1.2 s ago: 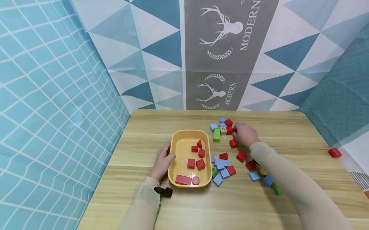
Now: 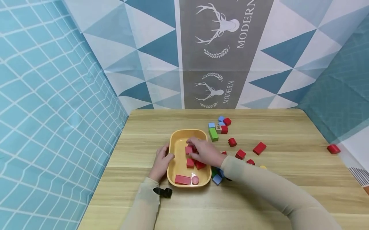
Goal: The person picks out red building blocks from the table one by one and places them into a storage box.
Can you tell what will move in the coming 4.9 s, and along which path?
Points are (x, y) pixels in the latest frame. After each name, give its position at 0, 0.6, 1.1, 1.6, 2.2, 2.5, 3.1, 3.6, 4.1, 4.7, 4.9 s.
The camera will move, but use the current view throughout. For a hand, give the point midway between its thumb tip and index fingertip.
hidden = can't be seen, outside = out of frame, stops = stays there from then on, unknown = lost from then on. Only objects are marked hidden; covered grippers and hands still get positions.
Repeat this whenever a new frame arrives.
red cube block: (189, 150) (181, 160) stops
red cube block: (224, 130) (224, 130) (224, 130) (222, 131) (224, 132) (219, 123) (189, 150) stops
red cube block: (227, 121) (227, 121) (227, 121) (227, 121) (227, 121) (227, 121) (227, 121) (227, 121) (227, 121) (230, 130) (224, 119)
right hand: (184, 150) (184, 149) (221, 136) (220, 132) (221, 135) (213, 127) (184, 154) (192, 141) (229, 117) (228, 131) (219, 123)

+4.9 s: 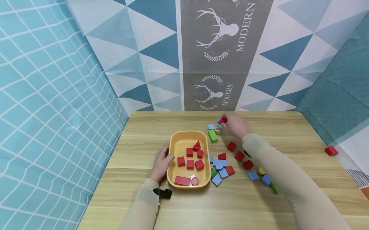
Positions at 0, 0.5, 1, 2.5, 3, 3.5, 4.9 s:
red cube block: (223, 120) (185, 144) (186, 145) stops
red cylinder block: (331, 151) (331, 151) (331, 151) hidden hidden (202, 142) (194, 144)
right hand: (218, 124) (181, 145) (183, 147) (317, 140) unknown

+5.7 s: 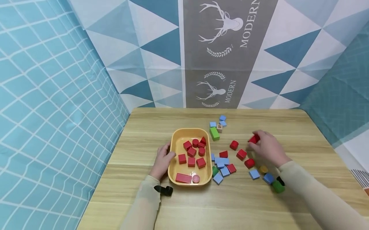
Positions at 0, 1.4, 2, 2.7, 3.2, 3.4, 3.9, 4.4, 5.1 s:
red rectangular block: (254, 139) (181, 149) stops
red square block: (232, 168) (232, 168) (232, 168) (232, 168) (232, 168) (230, 167) (231, 169) (234, 163) (194, 172)
right hand: (247, 141) (181, 158) (181, 161) (196, 147) (217, 167) (218, 172) (221, 172) (222, 163) (184, 176)

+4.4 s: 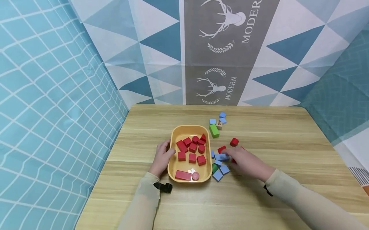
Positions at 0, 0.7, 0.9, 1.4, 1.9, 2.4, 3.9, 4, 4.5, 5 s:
red square block: (234, 160) (193, 169) (193, 169) (193, 166) hidden hidden (193, 160) stops
short red round block: (195, 176) (195, 176) (195, 176) (195, 176) (193, 168) stops
right hand: (222, 161) (184, 173) (184, 172) (184, 169) (183, 162) (184, 163) (223, 152) (222, 154) (217, 152) (221, 154)

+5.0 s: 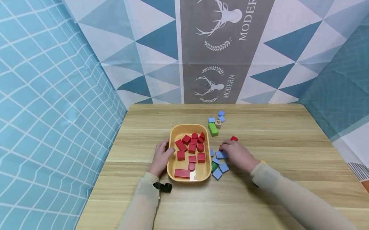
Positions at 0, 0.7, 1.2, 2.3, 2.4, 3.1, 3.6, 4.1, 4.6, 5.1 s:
red triangular block: (221, 148) (211, 140) (189, 161) (189, 159) (189, 159) (187, 159) (186, 162) stops
right hand: (220, 153) (208, 143) (186, 162) (185, 159) (184, 160) (181, 160) (181, 165) (180, 164) (183, 159) (222, 136)

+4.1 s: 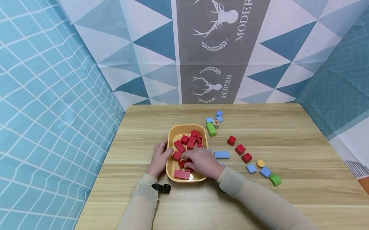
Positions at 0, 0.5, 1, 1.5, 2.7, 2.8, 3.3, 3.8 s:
red cylinder block: (231, 141) (231, 141) (227, 136) (224, 133) (189, 158) (189, 158) hidden hidden
right hand: (179, 165) (181, 159) (220, 136) (218, 134) (183, 161) (183, 160) stops

